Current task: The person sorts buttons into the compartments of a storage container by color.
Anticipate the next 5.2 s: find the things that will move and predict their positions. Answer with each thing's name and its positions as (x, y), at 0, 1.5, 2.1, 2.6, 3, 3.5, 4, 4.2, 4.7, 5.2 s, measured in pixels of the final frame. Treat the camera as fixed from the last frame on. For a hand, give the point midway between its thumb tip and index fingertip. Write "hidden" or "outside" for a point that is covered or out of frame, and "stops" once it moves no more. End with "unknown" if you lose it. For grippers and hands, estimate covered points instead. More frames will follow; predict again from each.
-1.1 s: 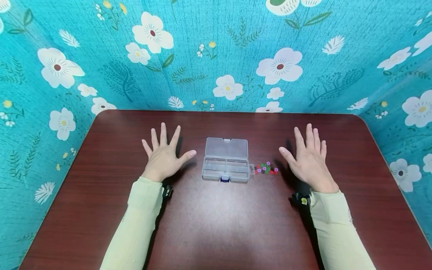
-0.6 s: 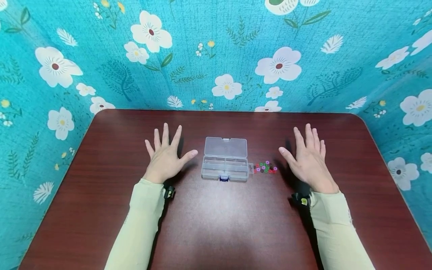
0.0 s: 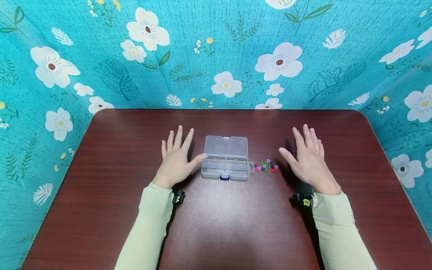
left hand: (203, 142) (217, 154) (220, 161) stops
right hand: (292, 138) (282, 161) (281, 166) stops

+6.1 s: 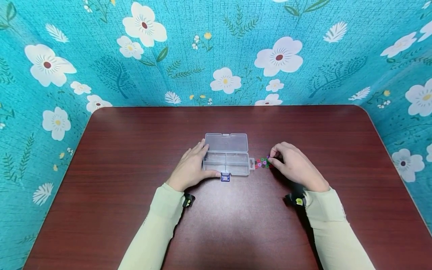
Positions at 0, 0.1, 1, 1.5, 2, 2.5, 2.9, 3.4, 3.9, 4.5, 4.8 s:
small purple button: (269, 157) (268, 157) (253, 154) (248, 153) (242, 154) (236, 154) (233, 154) stops
right hand: (275, 159) (274, 158) (259, 156) (254, 155) (247, 155) (241, 156) (238, 155) (236, 157) (235, 157) (239, 152) (246, 149)

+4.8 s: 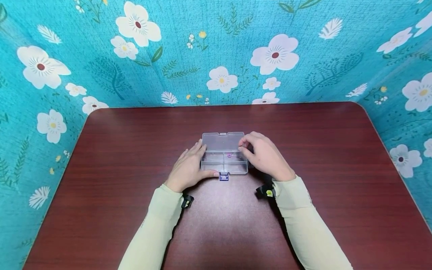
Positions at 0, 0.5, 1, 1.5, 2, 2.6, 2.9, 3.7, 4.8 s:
right hand: (244, 148) (255, 143) (264, 143) (266, 145) (269, 147) (272, 150) (272, 154) stops

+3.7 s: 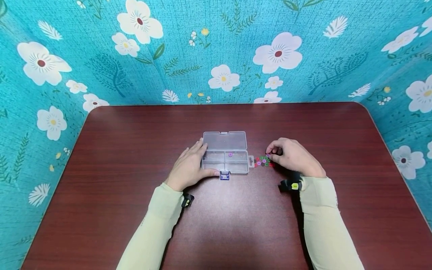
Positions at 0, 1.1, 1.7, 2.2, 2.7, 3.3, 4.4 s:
small purple button: (267, 154) (268, 153) (269, 154) (268, 154) (267, 151) (265, 148) (262, 146)
right hand: (274, 156) (273, 154) (274, 155) (274, 155) (272, 150) (271, 149) (268, 147)

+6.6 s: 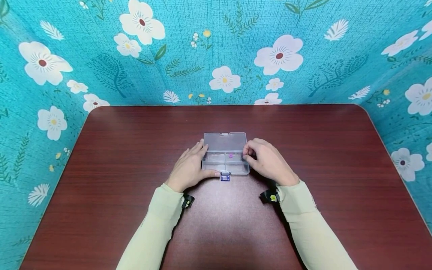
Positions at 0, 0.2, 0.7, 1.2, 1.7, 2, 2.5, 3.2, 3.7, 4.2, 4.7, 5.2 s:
right hand: (249, 157) (249, 157) (248, 157) (248, 156) (251, 154) (253, 152) (261, 148) (264, 152) (266, 158) (264, 163) stops

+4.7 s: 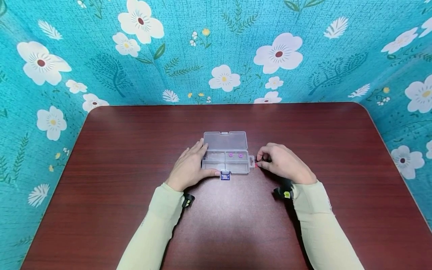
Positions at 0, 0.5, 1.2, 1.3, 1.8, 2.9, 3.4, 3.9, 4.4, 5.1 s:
small purple button: (257, 163) (258, 163) (260, 163) (260, 163) (260, 164) (258, 162) (257, 160) (256, 159) (255, 157) (249, 154)
right hand: (263, 163) (263, 164) (266, 164) (266, 164) (265, 164) (264, 163) (263, 161) (262, 160) (261, 158) (254, 155)

